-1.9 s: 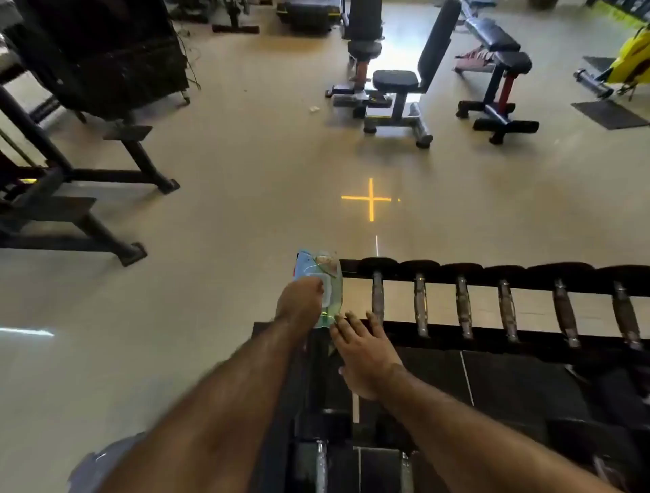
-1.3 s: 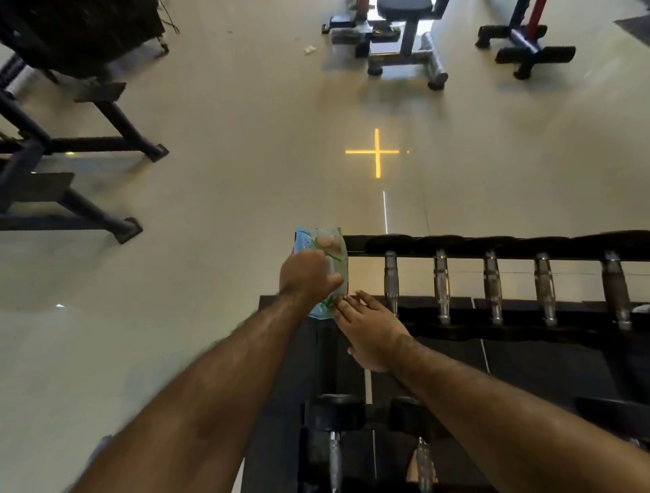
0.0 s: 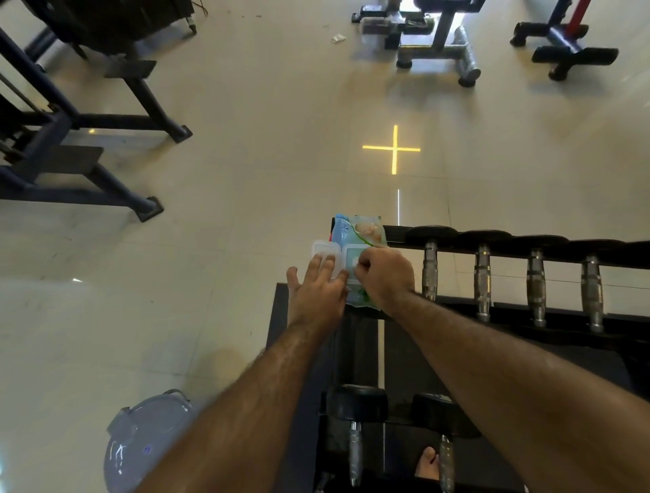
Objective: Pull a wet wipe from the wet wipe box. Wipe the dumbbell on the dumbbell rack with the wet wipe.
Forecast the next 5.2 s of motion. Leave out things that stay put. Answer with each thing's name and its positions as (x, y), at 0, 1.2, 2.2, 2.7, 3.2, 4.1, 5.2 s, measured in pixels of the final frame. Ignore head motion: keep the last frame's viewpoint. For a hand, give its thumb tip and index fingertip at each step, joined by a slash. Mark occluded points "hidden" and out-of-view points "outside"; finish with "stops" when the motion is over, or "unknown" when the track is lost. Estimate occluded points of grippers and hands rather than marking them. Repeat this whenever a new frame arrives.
white wet wipe: hidden (478, 287) outside outside outside (495, 350) (436, 266)
left hand: (345, 293)/(341, 272) (448, 277)/(451, 273) outside outside outside/(632, 280) (487, 345)/(479, 338) (425, 293)/(444, 270)
right hand: (353, 262)/(364, 263) (510, 214)/(485, 219) outside outside outside (550, 345)/(542, 337) (432, 328)/(483, 261)

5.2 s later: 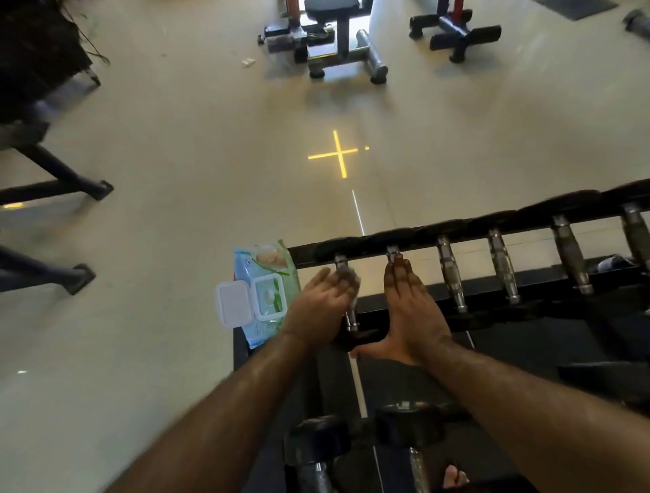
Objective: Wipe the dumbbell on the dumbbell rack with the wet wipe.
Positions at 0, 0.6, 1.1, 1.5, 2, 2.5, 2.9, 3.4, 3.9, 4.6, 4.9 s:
white wet wipe: (348, 278) (357, 315) (348, 321) (356, 294) (356, 330) (349, 295) (343, 283) (298, 295) (280, 307) (330, 264) (351, 284)
left hand: (345, 309)/(356, 281) (336, 333)/(362, 320) (349, 328)/(350, 316) (358, 308)/(358, 298) (348, 333)/(351, 323) (348, 299)/(349, 295) (343, 291)/(342, 290) (290, 289)/(290, 283) (271, 301)/(269, 298) (327, 268)/(329, 262) (354, 308)/(355, 291)
right hand: (351, 348)/(391, 261) (351, 350)/(391, 264) (353, 347)/(391, 265) (351, 350)/(391, 265) (351, 350)/(390, 265) (350, 348)/(390, 266) (349, 349)/(389, 264) (317, 376)/(323, 332) (345, 362)/(344, 337) (358, 349)/(397, 255) (361, 347)/(395, 256)

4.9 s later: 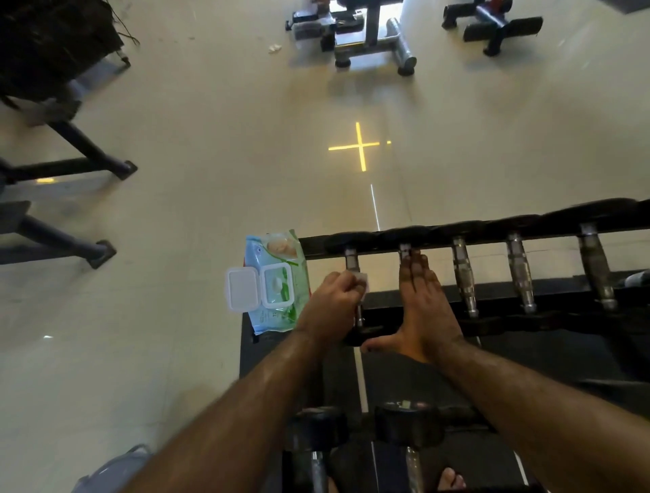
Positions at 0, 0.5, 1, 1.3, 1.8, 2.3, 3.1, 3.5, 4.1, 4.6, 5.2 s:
white wet wipe: (360, 280) (367, 316) (354, 320) (350, 259) (363, 256) (352, 304) (285, 302) (257, 295) (305, 281) (366, 300) (360, 324)
left hand: (361, 304)/(363, 286) (364, 320)/(372, 306) (352, 314)/(356, 309) (348, 268)/(352, 261) (354, 268)/(359, 262) (351, 309)/(354, 300) (280, 295)/(283, 290) (252, 289)/(256, 284) (303, 273)/(303, 269) (366, 320)/(374, 304) (357, 323)/(368, 314)
right hand: (364, 343)/(407, 254) (360, 342)/(406, 256) (359, 343)/(408, 256) (358, 341)/(407, 255) (357, 342)/(406, 255) (361, 342)/(405, 255) (331, 360)/(326, 325) (337, 341)/(332, 326) (362, 346)/(410, 260) (367, 342)/(411, 260) (362, 346)/(411, 260)

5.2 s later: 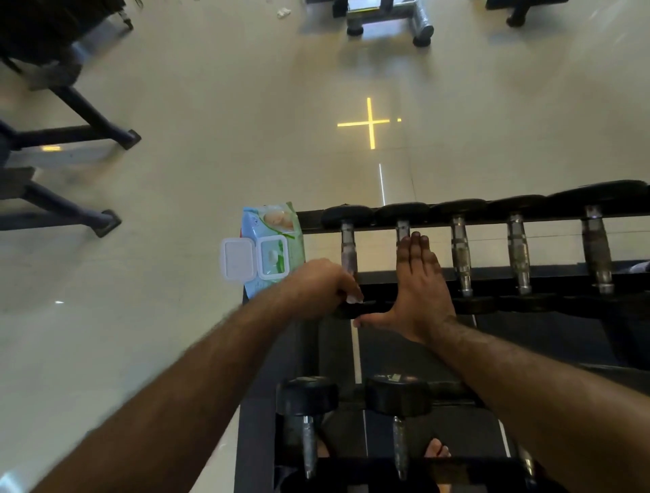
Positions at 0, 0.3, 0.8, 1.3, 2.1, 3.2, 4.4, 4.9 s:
white wet wipe: (352, 298) (353, 294) (352, 235) (347, 252) (360, 264) (420, 242) (414, 297) (398, 233)
left hand: (350, 297)/(362, 289) (347, 295)/(356, 290) (349, 235)/(351, 229) (335, 254)/(341, 248) (359, 264)/(356, 252) (415, 252)/(420, 242) (410, 291)/(419, 291) (388, 234)/(396, 229)
right hand: (353, 319)/(408, 237) (355, 316)/(407, 237) (352, 317)/(408, 237) (352, 315)/(409, 236) (391, 305)/(428, 228) (415, 314)/(463, 223) stops

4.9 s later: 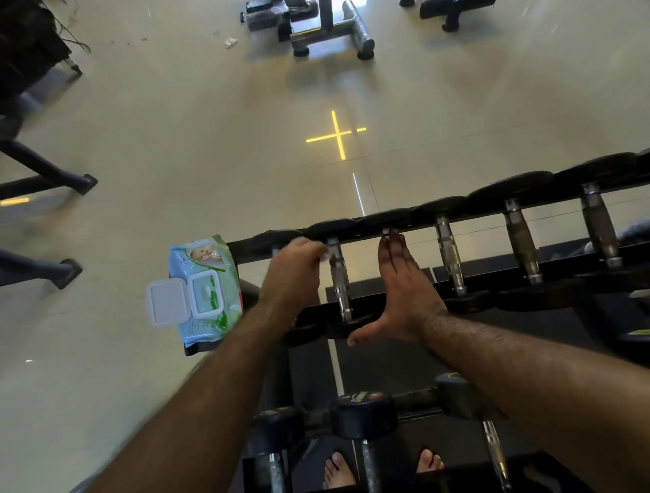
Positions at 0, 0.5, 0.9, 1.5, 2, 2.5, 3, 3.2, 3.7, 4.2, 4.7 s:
white wet wipe: (325, 253) (343, 277) (322, 320) (340, 316) (271, 290) (272, 286) (304, 265) (330, 245) (350, 272) (349, 273) (336, 292)
left hand: (314, 256)/(323, 249) (340, 276)/(347, 270) (325, 305)/(331, 302) (333, 308)/(343, 304) (269, 294)/(274, 277) (261, 264)/(267, 272) (303, 265)/(305, 258) (318, 246)/(327, 240) (347, 270)/(352, 259) (346, 276)/(352, 267) (334, 292)/(335, 290)
right hand: (344, 338)/(388, 233) (343, 338)/(387, 235) (345, 336)/(386, 235) (342, 339)/(383, 236) (328, 356)/(315, 313) (335, 349)/(336, 319) (344, 318)/(400, 234) (345, 331)/(395, 236) stops

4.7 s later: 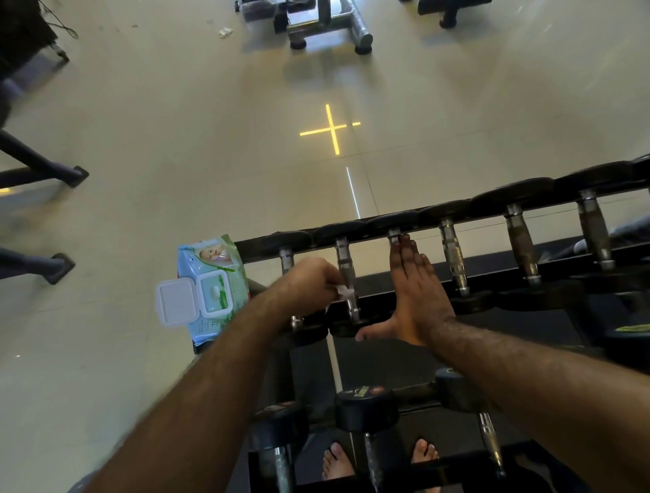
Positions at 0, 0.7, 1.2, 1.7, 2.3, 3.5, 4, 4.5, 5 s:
white wet wipe: (344, 292) (341, 276) (369, 309) (337, 255) (308, 276) (316, 268) (328, 282) (339, 297) (350, 310)
left hand: (343, 292)/(343, 290) (344, 272)/(345, 276) (364, 304)/(367, 297) (341, 264)/(341, 261) (306, 272)/(308, 262) (317, 263)/(318, 255) (360, 309)/(369, 292) (365, 306)/(371, 294) (348, 305)/(353, 301)
right hand: (353, 333)/(398, 240) (355, 331)/(398, 240) (354, 332)/(398, 240) (353, 332)/(399, 239) (353, 330)/(389, 247) (359, 320)/(406, 238) (358, 326)/(407, 241) stops

